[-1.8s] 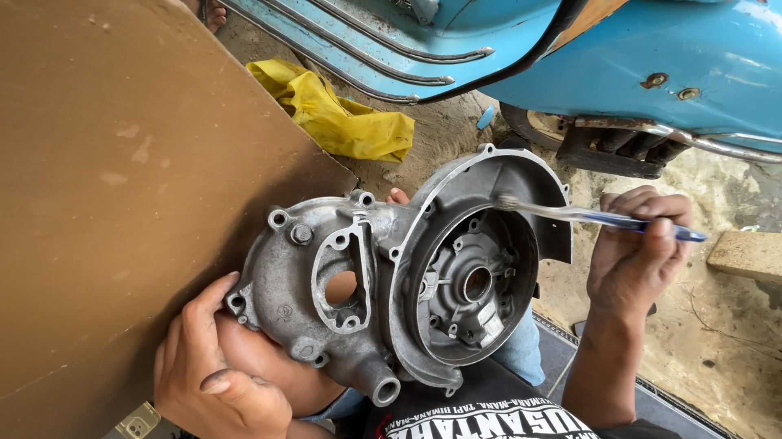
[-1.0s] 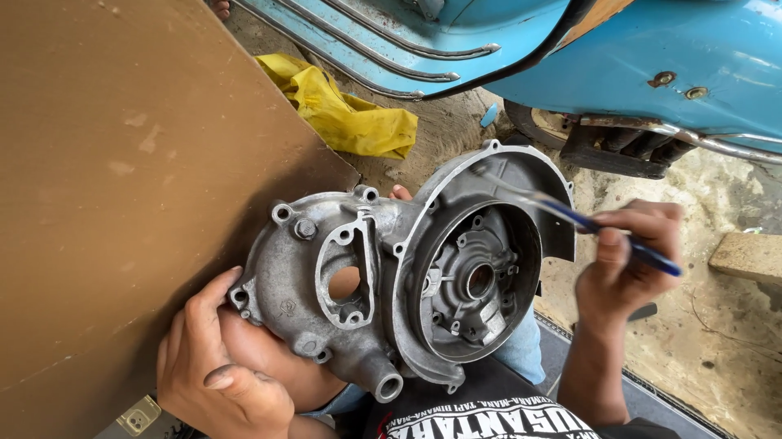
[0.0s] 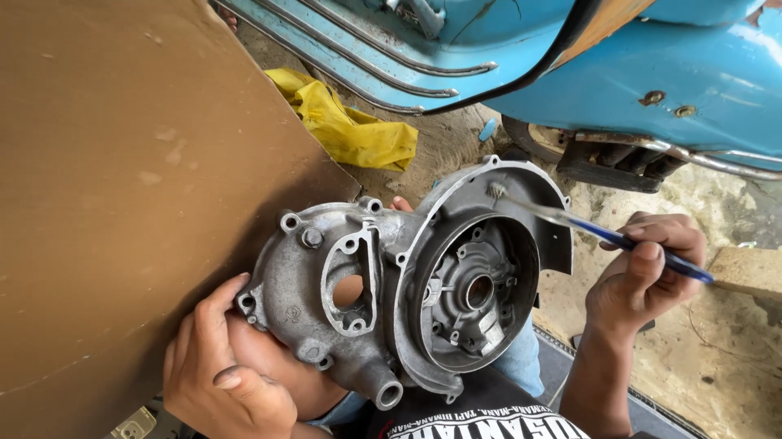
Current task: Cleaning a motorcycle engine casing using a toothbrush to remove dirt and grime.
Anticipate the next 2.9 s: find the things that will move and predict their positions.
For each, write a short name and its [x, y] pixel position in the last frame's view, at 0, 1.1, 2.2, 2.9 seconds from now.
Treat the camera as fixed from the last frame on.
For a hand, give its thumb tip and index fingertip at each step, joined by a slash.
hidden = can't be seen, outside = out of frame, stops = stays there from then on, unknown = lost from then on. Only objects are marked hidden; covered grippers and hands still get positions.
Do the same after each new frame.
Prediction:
blue and white toothbrush: [593, 229] [578, 242] [547, 284] [532, 301]
grey metal engine casing: [402, 283] [393, 316] [350, 365] [354, 359]
left hand: [235, 364]/[249, 277] [232, 372]/[244, 286] [200, 395]/[221, 299] [198, 396]/[219, 299]
right hand: [649, 244]/[641, 237] [628, 256]/[611, 238] [621, 303]/[597, 283] [597, 307]/[576, 298]

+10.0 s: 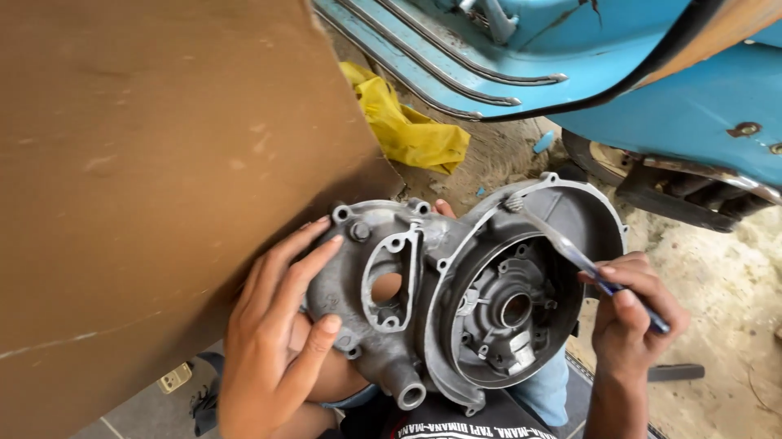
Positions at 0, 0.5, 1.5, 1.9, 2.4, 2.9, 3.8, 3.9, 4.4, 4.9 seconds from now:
blue and white toothbrush: [586, 265] [589, 265] [603, 251] [551, 317] [538, 313] [542, 320] [556, 318] [563, 316] [607, 274] [594, 277]
left hand: [343, 317]/[341, 242] [339, 329]/[343, 251] [320, 325]/[336, 256] stops
right hand: [617, 292]/[604, 274] [628, 293]/[613, 275] [638, 283]/[627, 266] [598, 335]/[581, 330] [582, 331]/[563, 323] [584, 334]/[565, 329] [616, 322]/[588, 327] [621, 324]/[590, 325] [672, 288]/[644, 290] [654, 293]/[627, 294]

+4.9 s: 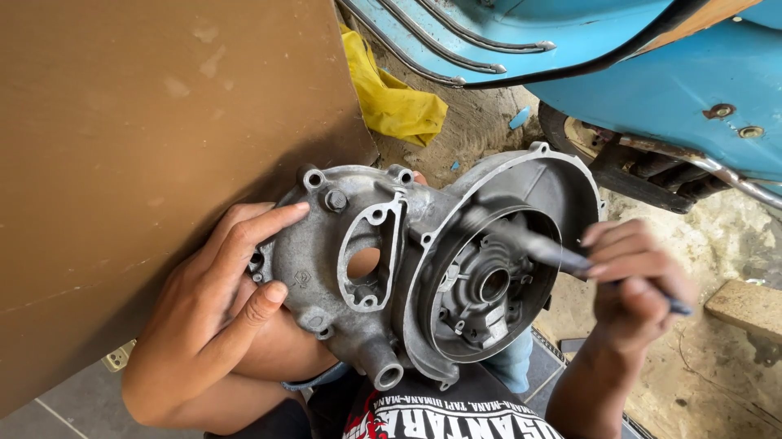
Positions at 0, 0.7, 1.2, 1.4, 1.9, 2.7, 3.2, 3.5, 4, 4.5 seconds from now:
blue and white toothbrush: [572, 260] [571, 233] [577, 229] [587, 230] [631, 257] [568, 248] [637, 262] [592, 233] [662, 300] [679, 335]
left hand: [279, 289]/[299, 215] [277, 290]/[296, 214] [279, 284]/[295, 210] [273, 284]/[293, 210] [269, 278]/[288, 209] [275, 280]/[294, 208] [272, 283]/[289, 208] [273, 283]/[291, 210] [276, 279]/[293, 209] [271, 279]/[276, 210]
right hand: [629, 278]/[603, 279] [613, 249]/[595, 243] [598, 253]/[589, 241] [609, 258]/[600, 245] [674, 288]/[653, 272] [607, 277]/[586, 265] [676, 285]/[652, 273] [616, 257]/[599, 245] [699, 315]/[678, 307] [700, 338]/[676, 328]

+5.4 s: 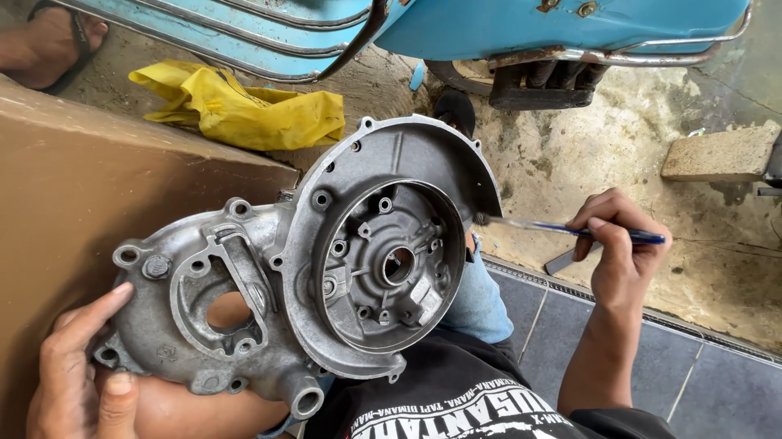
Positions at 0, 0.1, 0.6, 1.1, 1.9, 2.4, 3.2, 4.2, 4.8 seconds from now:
blue and white toothbrush: [568, 229] [558, 212] [571, 222] [420, 300] [336, 340] [315, 336] [327, 302] [285, 354] [320, 256]
grey metal engine casing: [296, 272] [298, 273] [298, 292] [239, 371] [191, 373] [97, 425] [156, 389] outside outside
left hand: [129, 370]/[117, 303] [130, 370]/[120, 302] [139, 384]/[138, 301] [118, 422]/[106, 339] [122, 400]/[82, 332] outside/[60, 335] outside/[70, 333] outside/[35, 353] outside/[33, 358]
right hand: [598, 224]/[577, 225] [586, 212]/[568, 211] [617, 226]/[599, 221] [472, 306]/[441, 291] [371, 360]/[359, 338] [338, 346]/[328, 325] [350, 293]/[341, 294] [304, 355]/[295, 344] [356, 242]/[341, 242]

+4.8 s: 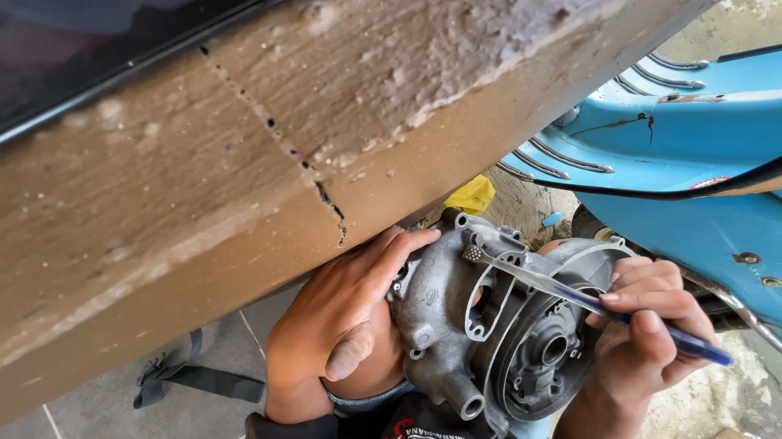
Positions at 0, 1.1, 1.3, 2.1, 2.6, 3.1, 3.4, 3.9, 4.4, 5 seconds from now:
blue and white toothbrush: [586, 301] [582, 302] [534, 346] [553, 338] [578, 326] [540, 352] [538, 354] [578, 335] [544, 361] [569, 320]
grey metal engine casing: [518, 322] [524, 327] [522, 325] [524, 323] [523, 323] [521, 326] [522, 328] [518, 329] [522, 334] [528, 341]
left hand: [387, 355]/[434, 233] [376, 375]/[439, 236] [378, 378]/[439, 235] [373, 378]/[441, 234] [362, 378]/[438, 235] [390, 370]/[439, 235] [395, 362]/[439, 235] [419, 311]/[437, 234] [396, 366]/[439, 235] [367, 372]/[439, 237]
right hand: [646, 315]/[618, 305] [631, 304]/[601, 298] [574, 344]/[542, 346] [598, 337]/[568, 341] [623, 332]/[588, 328] [579, 355]/[550, 353] [577, 362]/[548, 354] [624, 341]/[588, 330] [585, 360]/[555, 364] [627, 334]/[589, 327]

